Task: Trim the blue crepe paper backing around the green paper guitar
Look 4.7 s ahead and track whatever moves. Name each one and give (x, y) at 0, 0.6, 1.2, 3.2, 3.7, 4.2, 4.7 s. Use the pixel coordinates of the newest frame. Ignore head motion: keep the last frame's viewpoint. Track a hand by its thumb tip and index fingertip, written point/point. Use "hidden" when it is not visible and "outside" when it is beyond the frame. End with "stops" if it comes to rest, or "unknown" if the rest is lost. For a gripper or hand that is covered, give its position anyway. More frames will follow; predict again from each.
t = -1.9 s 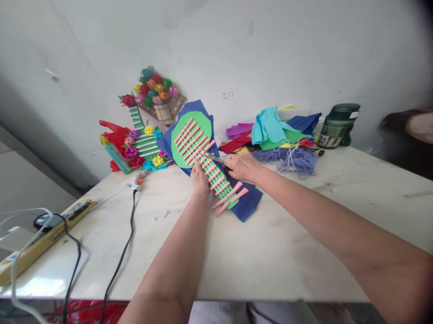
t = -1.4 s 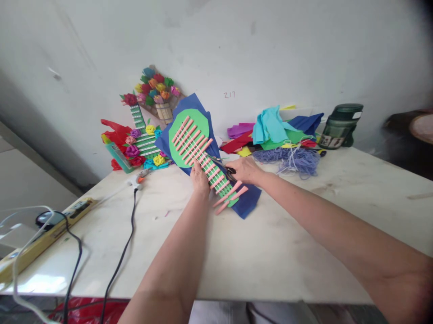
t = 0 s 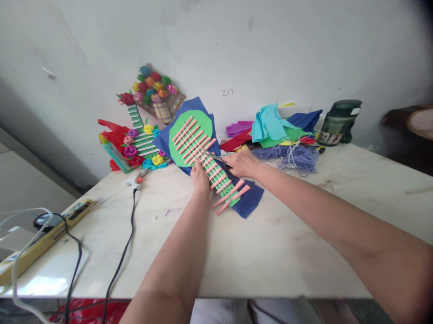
green paper guitar with blue crepe backing: (202, 157) (200, 157) (201, 158) hidden (199, 161) (195, 162) (192, 159)
black-handled scissors: (220, 159) (219, 159) (219, 158) (247, 152) (229, 173) (228, 178) (231, 180)
right hand: (228, 167)/(226, 162) (228, 166)/(226, 163) (227, 164)/(225, 161) (242, 159)/(246, 155) (229, 183)/(230, 177) (231, 189)/(229, 182) (230, 185)/(226, 180)

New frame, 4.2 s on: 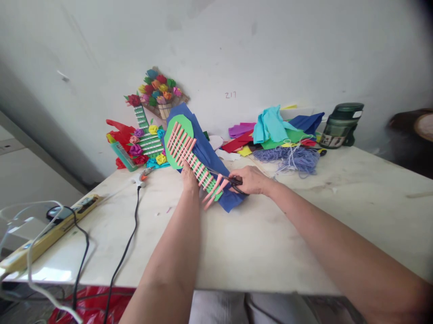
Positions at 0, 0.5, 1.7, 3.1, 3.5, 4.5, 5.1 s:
green paper guitar with blue crepe backing: (196, 162) (193, 159) (189, 156) (197, 158) (204, 164) hidden (215, 173)
black-handled scissors: (228, 178) (231, 180) (232, 179) (240, 173) (254, 155) (240, 162) (228, 173)
left hand: (184, 159)/(195, 161) (182, 159)/(192, 159) (181, 159)/(191, 161) (189, 155)/(195, 165) (195, 157)/(200, 166) unknown
right hand: (231, 188)/(228, 182) (229, 185)/(226, 180) (230, 183)/(226, 177) (244, 179)/(242, 175) (257, 162)/(258, 158) (240, 170)/(241, 164) (227, 180)/(228, 172)

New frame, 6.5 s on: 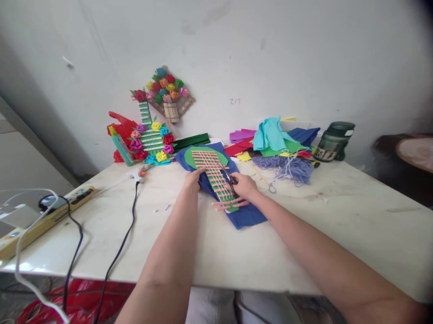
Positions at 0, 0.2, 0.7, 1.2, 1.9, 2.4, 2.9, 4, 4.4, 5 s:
green paper guitar with blue crepe backing: (215, 177) (215, 178) (213, 174) (216, 171) (216, 172) (215, 172) (218, 174) (221, 175) (213, 166) (187, 95)
black-handled scissors: (229, 179) (229, 179) (238, 172) (241, 168) (241, 171) (241, 171) (242, 170) (244, 162) (251, 157) (258, 167)
left hand: (207, 168)/(203, 166) (205, 167)/(202, 167) (200, 163)/(195, 160) (202, 163)/(199, 158) (203, 163)/(200, 157) (202, 163)/(200, 157) (206, 165)/(203, 159) unknown
right hand: (226, 185)/(227, 179) (226, 186)/(227, 180) (229, 173)/(231, 172) (232, 171)/(236, 169) (233, 169)/(235, 173) (232, 170)/(236, 173) (233, 170)/(236, 172) (237, 163)/(242, 164) (243, 161)/(248, 160) (254, 156)/(255, 161)

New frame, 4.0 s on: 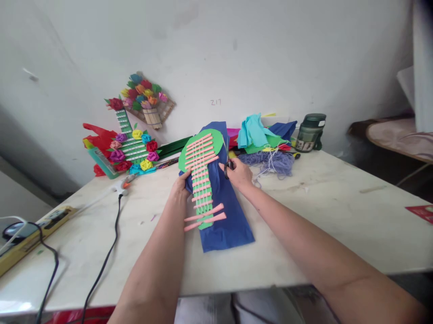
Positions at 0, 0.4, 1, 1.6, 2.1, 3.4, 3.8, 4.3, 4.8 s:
green paper guitar with blue crepe backing: (206, 177) (198, 169) (159, 101) (197, 171) (196, 172) (191, 174) (189, 175) (190, 174) (186, 172)
black-handled scissors: (227, 162) (234, 157) (241, 165) (245, 166) (245, 164) hidden (229, 159) (235, 169) (234, 174)
right hand: (220, 164)/(226, 164) (226, 162)/(232, 160) (236, 155)/(238, 160) (238, 162)/(243, 161) (238, 162)/(241, 159) unknown

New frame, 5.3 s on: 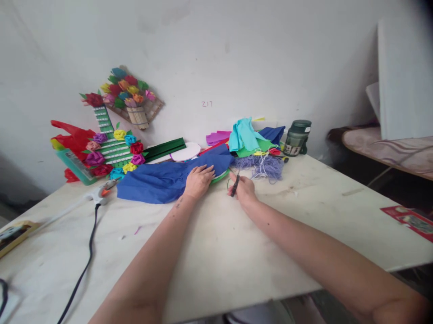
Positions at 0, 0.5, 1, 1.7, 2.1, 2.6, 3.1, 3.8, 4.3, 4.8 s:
green paper guitar with blue crepe backing: (176, 177) (176, 179) (173, 178) (170, 181) (152, 201) (152, 210) (150, 215) stops
black-handled scissors: (236, 182) (230, 170) (226, 170) (229, 170) (223, 169) (217, 169) (218, 169) (217, 179) (215, 185) (214, 183)
left hand: (214, 176)/(216, 174) (213, 177)/(216, 176) (207, 176)/(207, 169) (211, 174)/(209, 163) (211, 177)/(218, 159) (205, 178)/(207, 171) (211, 187)/(209, 176) (205, 184)/(204, 173) stops
right hand: (229, 173)/(232, 181) (221, 174)/(222, 173) (217, 174)/(220, 169) (219, 174)/(227, 168) (217, 172)/(221, 164) (210, 172)/(211, 167) (211, 171)/(212, 168) (208, 174)/(212, 180) (206, 175)/(211, 186) (206, 175)/(210, 186)

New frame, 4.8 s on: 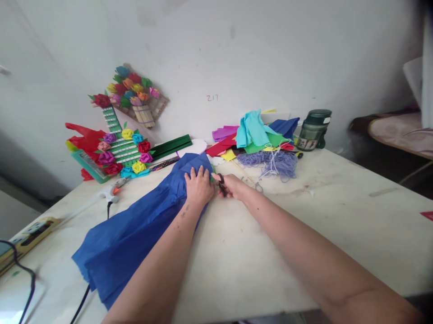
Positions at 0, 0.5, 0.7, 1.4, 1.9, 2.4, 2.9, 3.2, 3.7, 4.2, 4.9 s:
green paper guitar with blue crepe backing: (156, 212) (157, 212) (157, 212) (157, 211) (153, 213) (151, 215) (148, 217) (146, 219) (146, 217) (146, 217) (155, 194)
black-handled scissors: (221, 182) (221, 183) (221, 183) (218, 181) (217, 185) (218, 184) (217, 186) (215, 187) (217, 186) (218, 185) (214, 189)
left hand: (212, 182)/(209, 169) (212, 182)/(209, 170) (212, 182)/(209, 170) (211, 182)/(208, 171) (209, 186)/(208, 174) (209, 190)/(209, 177) (208, 188)/(207, 177) (214, 189)/(213, 171) (208, 185)/(208, 173) (208, 186)/(209, 174) (202, 191)/(209, 180)
right hand: (212, 173)/(216, 184) (211, 174)/(217, 184) (211, 174)/(217, 183) (209, 175)/(216, 183) (208, 180)/(214, 186) (209, 179)/(214, 184) (207, 180)/(213, 186) stops

